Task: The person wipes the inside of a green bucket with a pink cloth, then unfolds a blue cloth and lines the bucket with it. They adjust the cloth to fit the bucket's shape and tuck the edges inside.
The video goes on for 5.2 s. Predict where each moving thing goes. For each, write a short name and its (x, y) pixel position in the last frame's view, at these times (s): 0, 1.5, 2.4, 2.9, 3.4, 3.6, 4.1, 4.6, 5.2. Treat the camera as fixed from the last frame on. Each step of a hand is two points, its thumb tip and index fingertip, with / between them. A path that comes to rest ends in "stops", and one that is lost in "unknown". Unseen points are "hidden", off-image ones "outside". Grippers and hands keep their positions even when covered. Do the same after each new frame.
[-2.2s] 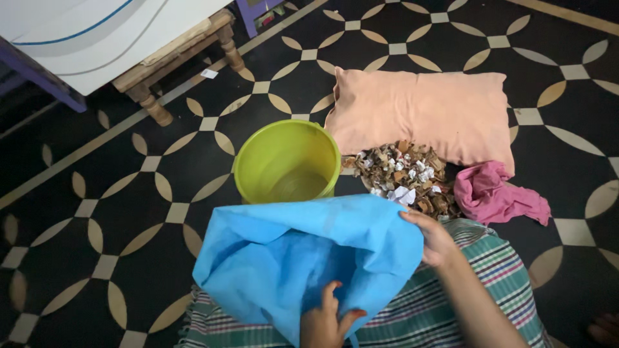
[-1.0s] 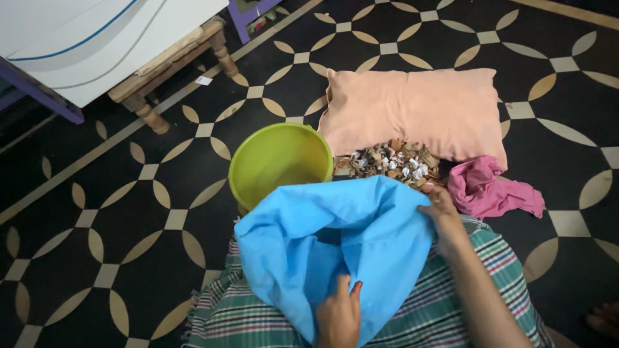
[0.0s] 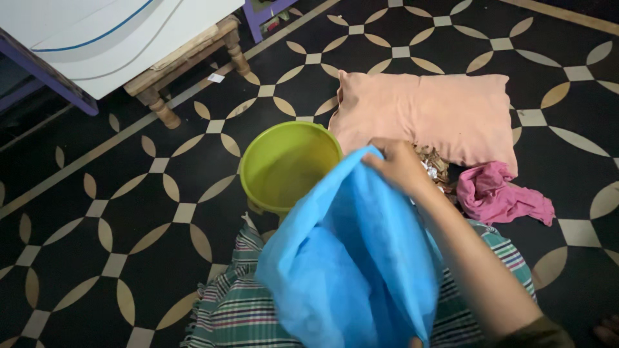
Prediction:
blue cloth bag: (350, 256) (367, 258) (345, 275) (379, 265) (372, 265) (360, 260) (347, 256) (332, 232) (342, 228)
left hand: (411, 341)/(402, 330) (264, 234)/(261, 220) (243, 275)/(236, 248) (347, 294)/(322, 257) (350, 325)/(335, 284) (305, 292)/(299, 274) (285, 268)/(271, 222) (284, 250)/(272, 201) (278, 243)/(260, 203)
right hand: (362, 159)/(367, 158) (489, 237)/(481, 215) (442, 265)/(450, 230) (372, 302)/(361, 297) (401, 285)/(378, 284) (407, 277)/(382, 275) (401, 245)/(389, 222) (365, 220)/(351, 209) (413, 166)/(404, 161)

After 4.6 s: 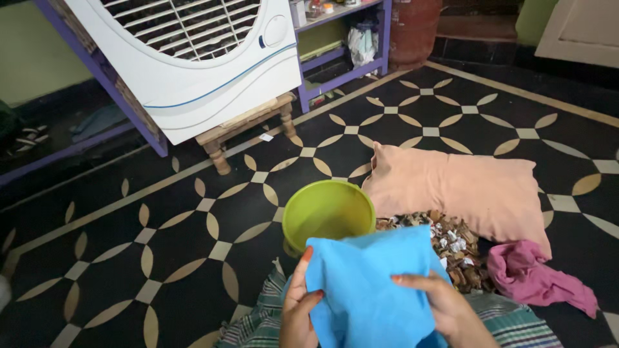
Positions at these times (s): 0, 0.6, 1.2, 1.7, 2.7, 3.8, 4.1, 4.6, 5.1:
blue cloth bag: (368, 288) (378, 285) (363, 293) (346, 267) (348, 275) (329, 281) (345, 283) (347, 300) (338, 299)
left hand: (323, 297)/(316, 249) (318, 290)/(304, 250) (313, 293)/(304, 260) (306, 281)/(279, 247) (290, 286)/(281, 268) (297, 271)/(277, 237) (360, 318)/(352, 279) (316, 293)/(313, 286) (337, 301)/(334, 269)
right hand: (400, 280)/(386, 269) (448, 235)/(439, 229) (387, 270)/(379, 257) (403, 252)/(392, 241) (386, 244)/(378, 246) (389, 304)/(399, 291) outside/(390, 336) (418, 302)/(410, 307) (398, 320)/(403, 301)

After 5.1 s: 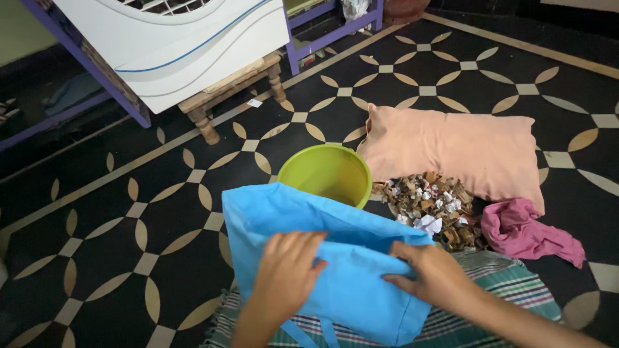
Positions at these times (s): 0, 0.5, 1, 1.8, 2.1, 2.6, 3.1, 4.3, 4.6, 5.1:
blue cloth bag: (327, 263) (323, 265) (324, 266) (351, 257) (343, 255) (328, 259) (334, 265) (302, 311) (301, 313) (316, 297)
left hand: (326, 266)/(322, 234) (349, 277)/(343, 271) (345, 323)/(319, 297) (316, 299)/(316, 294) (315, 295)/(316, 280) (377, 283)/(370, 250) (324, 277)/(307, 266) outside outside/(283, 318) outside/(344, 295)
right hand: (387, 281)/(392, 263) (388, 297)/(400, 299) (387, 273)/(408, 271) (423, 271)/(440, 261) (415, 272)/(432, 263) (379, 323)/(374, 307) (412, 266)/(394, 241) (352, 346)/(336, 321) outside/(314, 335) (353, 260)/(341, 259)

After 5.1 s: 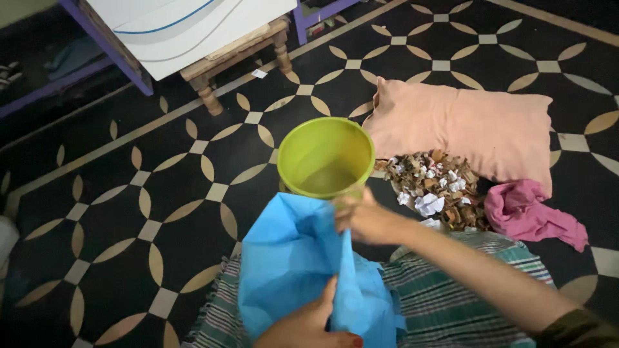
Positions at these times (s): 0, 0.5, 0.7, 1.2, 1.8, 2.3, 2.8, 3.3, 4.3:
blue cloth bag: (311, 271) (371, 248) (356, 247) (348, 231) (375, 195) (352, 220) (332, 222) (326, 225) (351, 229)
left hand: (353, 336)/(340, 270) (296, 257)/(295, 243) (300, 222)/(305, 219) (274, 212)/(287, 199) (265, 219)/(270, 201) (305, 254)/(300, 231) (283, 227)/(276, 217) (304, 273)/(297, 246) (266, 228)/(273, 209)
right hand: (350, 236)/(339, 234) (440, 218)/(446, 200) (435, 285)/(424, 266) (425, 234)/(420, 221) (488, 173)/(514, 153) (436, 188)/(442, 187) (424, 235)/(409, 215) (431, 231)/(438, 225) (392, 256)/(377, 225)

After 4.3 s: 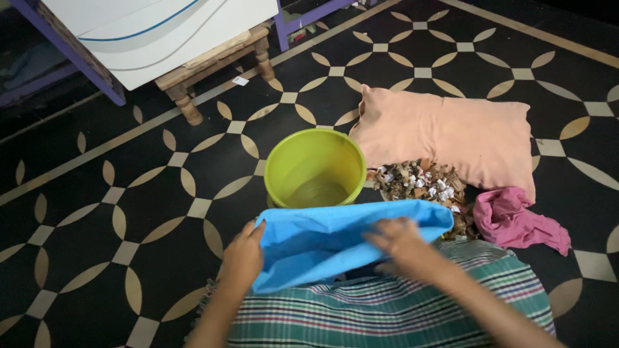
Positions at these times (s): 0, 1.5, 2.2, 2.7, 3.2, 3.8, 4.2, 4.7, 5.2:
blue cloth bag: (343, 242) (300, 202) (292, 206) (297, 199) (283, 189) (308, 234) (313, 232) (336, 230) (355, 233)
green plastic bucket: (315, 172) (315, 172) (315, 172) (315, 172) (323, 160) (341, 193) (345, 215) stops
left hand: (256, 244)/(262, 222) (224, 242)/(194, 187) (190, 236)/(182, 214) (248, 210)/(242, 206) (252, 212)/(248, 192) (245, 232)/(237, 219) (249, 227)/(237, 214) (288, 201)/(283, 194) (317, 195)/(305, 184)
right hand: (386, 267)/(370, 236) (407, 175)/(409, 124) (400, 173)/(388, 176) (356, 172)/(376, 148) (325, 227)/(315, 194) (368, 277)/(353, 255) (372, 207)/(387, 176) (390, 209)/(389, 202) (405, 216)/(411, 184)

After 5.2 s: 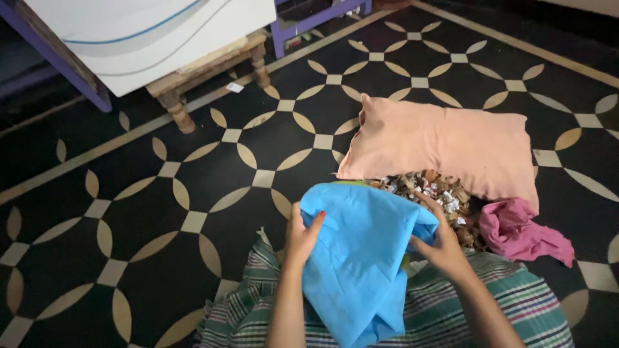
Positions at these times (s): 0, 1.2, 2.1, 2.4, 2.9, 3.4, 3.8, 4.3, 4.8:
blue cloth bag: (363, 253) (354, 245) (343, 245) (348, 248) (355, 255) (352, 263) (334, 247) (332, 250) (337, 228)
left hand: (323, 213)/(310, 202) (318, 222)/(313, 211) (305, 219)/(314, 203) (310, 231)/(313, 209) (311, 232)/(311, 213) (291, 227)/(293, 228) (266, 215)/(277, 215) (288, 208)/(301, 212) (298, 206)/(308, 206)
right hand: (414, 236)/(420, 203) (351, 223)/(343, 204) (345, 208)/(317, 178) (338, 224)/(321, 210) (340, 222)/(327, 219) (356, 218)/(365, 213) (373, 174)/(346, 150) (371, 192)/(356, 180) (409, 172)/(377, 173)

